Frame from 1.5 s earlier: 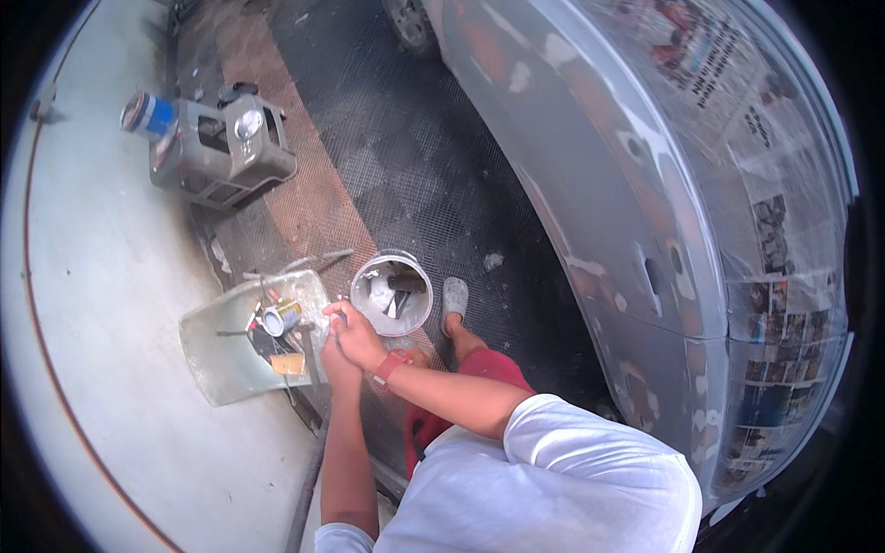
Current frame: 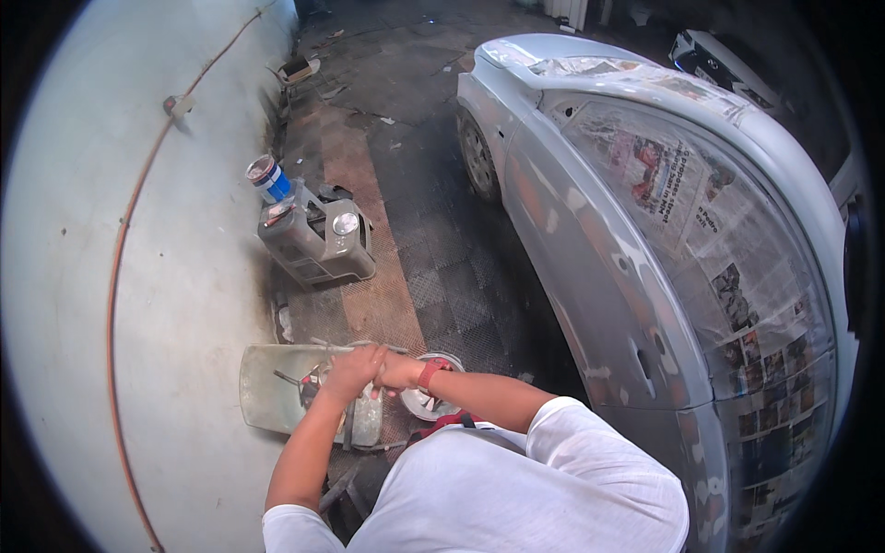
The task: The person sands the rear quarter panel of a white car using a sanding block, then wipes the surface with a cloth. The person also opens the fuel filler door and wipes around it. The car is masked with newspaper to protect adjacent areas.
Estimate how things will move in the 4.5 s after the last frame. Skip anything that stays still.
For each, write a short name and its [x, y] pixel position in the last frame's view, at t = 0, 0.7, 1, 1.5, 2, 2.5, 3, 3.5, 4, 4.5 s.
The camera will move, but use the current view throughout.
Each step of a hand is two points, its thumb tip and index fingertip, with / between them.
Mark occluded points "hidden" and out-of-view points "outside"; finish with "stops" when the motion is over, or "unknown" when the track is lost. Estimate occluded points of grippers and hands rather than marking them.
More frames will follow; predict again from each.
dark blue-grey cloth: hidden hidden hidden [427, 317] [434, 325] [415, 346] [443, 364] [480, 372] [475, 311] [453, 294]
left hand: [374, 366]/[381, 350] [376, 367]/[375, 359] [383, 360]/[387, 348] [382, 360]/[381, 346] [379, 369]/[370, 354] [349, 378]/[353, 374] [355, 447]/[357, 450] [340, 478]/[344, 480] [344, 464]/[347, 469] [354, 463]/[357, 470]
right hand: [374, 385]/[362, 375] [381, 362]/[386, 348] [387, 351]/[387, 339] [385, 345]/[371, 329] [384, 343]/[392, 348] [412, 346]/[415, 349] [419, 370]/[423, 369] [470, 365]/[471, 368] [467, 318]/[468, 318] [463, 266]/[462, 269]

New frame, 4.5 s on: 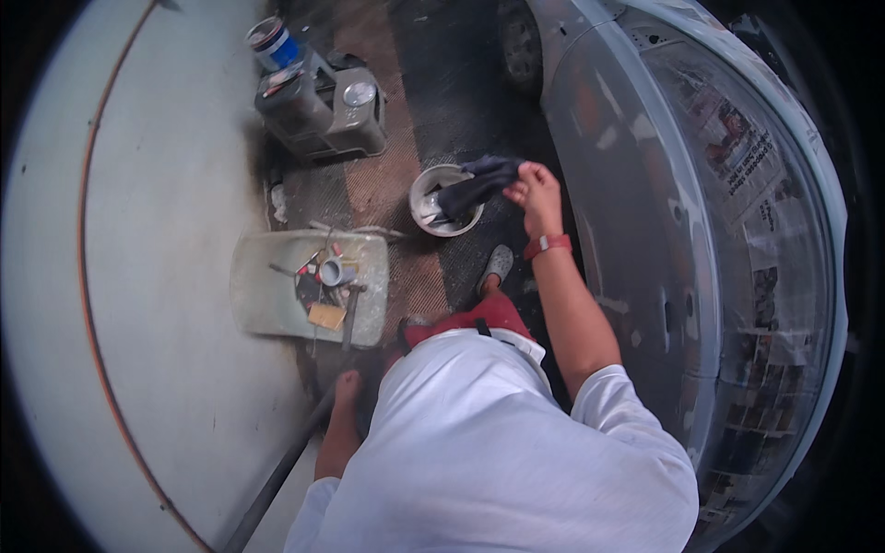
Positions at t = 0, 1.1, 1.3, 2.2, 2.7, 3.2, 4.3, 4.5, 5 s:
dark blue-grey cloth: [477, 185] [427, 189] [427, 189] [427, 189] hidden hidden hidden hidden hidden
left hand: [356, 370]/[360, 378] [422, 262]/[416, 261] [430, 259]/[422, 262] [425, 200]/[425, 202] [367, 74]/[366, 81] outside outside outside outside
right hand: [522, 166]/[518, 168] [573, 267]/[577, 265] [581, 255]/[584, 252] [576, 179]/[576, 182] [507, 92]/[510, 99] outside outside outside outside

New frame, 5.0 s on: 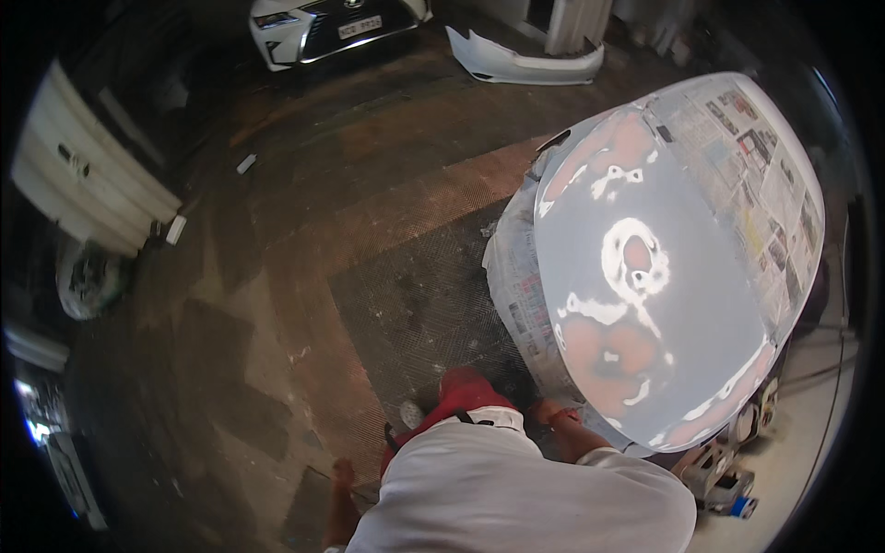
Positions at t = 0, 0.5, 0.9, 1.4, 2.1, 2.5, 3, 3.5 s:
left hand: [350, 456]/[351, 461] [328, 306]/[330, 311] [353, 222]/[351, 233] [412, 97]/[409, 103] [494, 85]/[488, 90] [543, 60]/[540, 63] [596, 65]/[593, 67] [610, 61]/[608, 63]
right hand: [526, 410]/[531, 410] [479, 324]/[486, 326] [491, 178]/[497, 183] [490, 212]/[490, 218] [599, 104]/[602, 110] [578, 125]/[577, 130] [642, 111]/[643, 116] [660, 95]/[661, 100]

